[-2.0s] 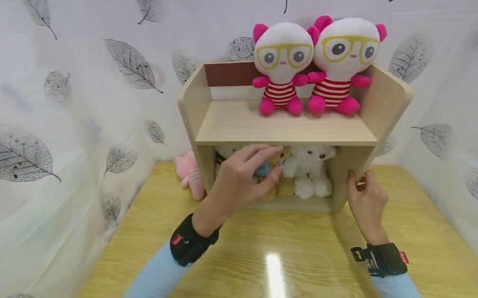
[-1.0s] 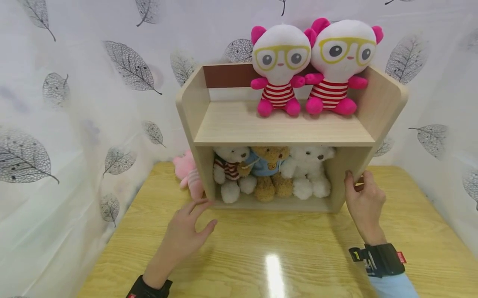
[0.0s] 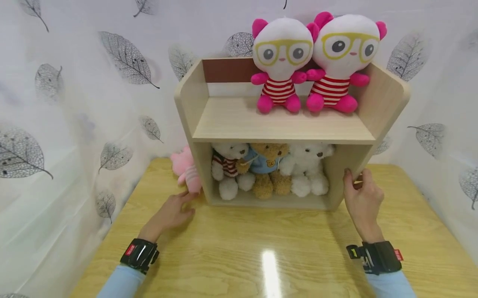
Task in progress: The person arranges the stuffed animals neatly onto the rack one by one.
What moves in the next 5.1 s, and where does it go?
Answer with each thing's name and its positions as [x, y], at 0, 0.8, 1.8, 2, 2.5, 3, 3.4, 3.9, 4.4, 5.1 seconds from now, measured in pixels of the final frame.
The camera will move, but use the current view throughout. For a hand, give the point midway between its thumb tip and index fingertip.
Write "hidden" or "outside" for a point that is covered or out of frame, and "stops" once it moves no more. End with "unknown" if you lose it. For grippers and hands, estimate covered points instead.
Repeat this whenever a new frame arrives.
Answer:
pink hippo plush toy: [187, 169] [180, 177] [163, 182] [161, 182] [164, 178] [169, 181] [172, 185] stops
left hand: [194, 202] [155, 201] [144, 191] [143, 188] [158, 189] [163, 198] [170, 197] [167, 190] [168, 195] [170, 197]

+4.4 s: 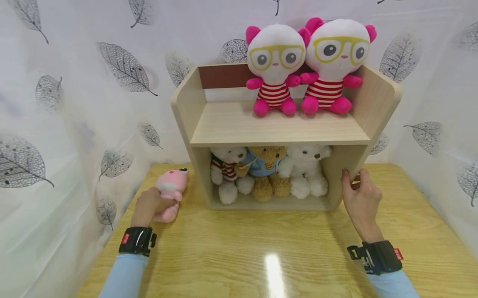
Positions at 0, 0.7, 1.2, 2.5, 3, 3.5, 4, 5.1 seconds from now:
pink hippo plush toy: [170, 191] [173, 192] [171, 190] [155, 174] [166, 168] [192, 145] [216, 119] [222, 79]
left hand: [168, 200] [170, 201] [167, 201] [156, 187] [168, 182] [191, 161] [215, 137] [223, 96]

